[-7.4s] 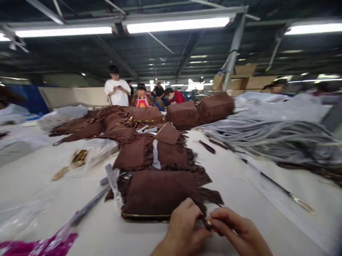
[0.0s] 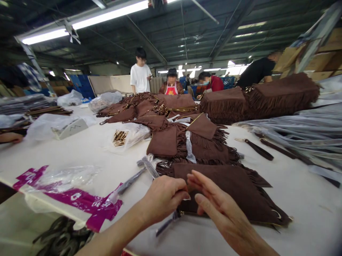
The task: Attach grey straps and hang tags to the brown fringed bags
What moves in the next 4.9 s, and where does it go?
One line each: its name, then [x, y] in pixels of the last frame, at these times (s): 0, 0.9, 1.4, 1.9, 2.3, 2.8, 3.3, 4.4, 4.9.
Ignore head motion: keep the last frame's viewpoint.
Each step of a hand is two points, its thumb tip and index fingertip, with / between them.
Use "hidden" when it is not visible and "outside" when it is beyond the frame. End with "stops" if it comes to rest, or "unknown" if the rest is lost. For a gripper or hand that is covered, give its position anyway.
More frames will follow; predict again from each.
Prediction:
left hand: [185, 194]/[186, 204] [161, 202]/[166, 205] [162, 204]/[173, 201] [160, 203]/[169, 205] [165, 202]/[168, 205] [162, 203]/[167, 206] [160, 206]/[169, 207] [165, 209]/[170, 211] [164, 207]/[170, 212]
right hand: [195, 191]/[191, 170] [185, 200]/[183, 205] [188, 200]/[186, 206] [173, 197]/[172, 200] [177, 192]/[175, 195] [174, 199]/[175, 203] [170, 197]/[168, 202] [172, 202]/[170, 207] [174, 203]/[175, 210]

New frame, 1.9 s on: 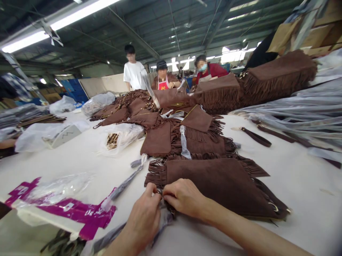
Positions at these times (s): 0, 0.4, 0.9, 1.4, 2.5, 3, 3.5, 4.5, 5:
kraft paper hang tag: hidden hidden hidden hidden hidden hidden hidden [174, 203] [167, 200]
left hand: [154, 206]/[163, 206] [159, 204]/[162, 206] [156, 205]/[162, 208] [154, 209]/[164, 208] [160, 212]/[165, 213] [159, 209]/[165, 213] [145, 194]/[149, 200] [159, 202]/[157, 208] [142, 198]/[145, 200]
right hand: [167, 197]/[166, 201] [171, 192]/[169, 195] [168, 199]/[170, 203] [164, 198]/[162, 203] [165, 204]/[163, 209] [168, 204]/[169, 212] [164, 196]/[162, 201] [162, 185]/[161, 192] [173, 197]/[172, 202]

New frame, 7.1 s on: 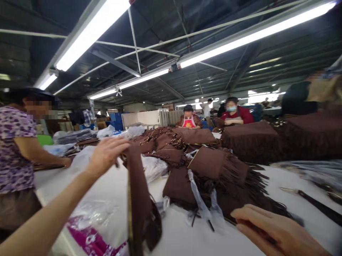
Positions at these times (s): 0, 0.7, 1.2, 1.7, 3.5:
brown fringed bag: [139, 199] [100, 182] stops
brown fringed bag: [214, 164] [214, 164] [214, 163] [215, 163] [177, 201]
left hand: [121, 152]/[129, 149] [172, 206]/[174, 188] [200, 180]/[197, 179] [200, 160]/[197, 159] [102, 213]/[110, 208]

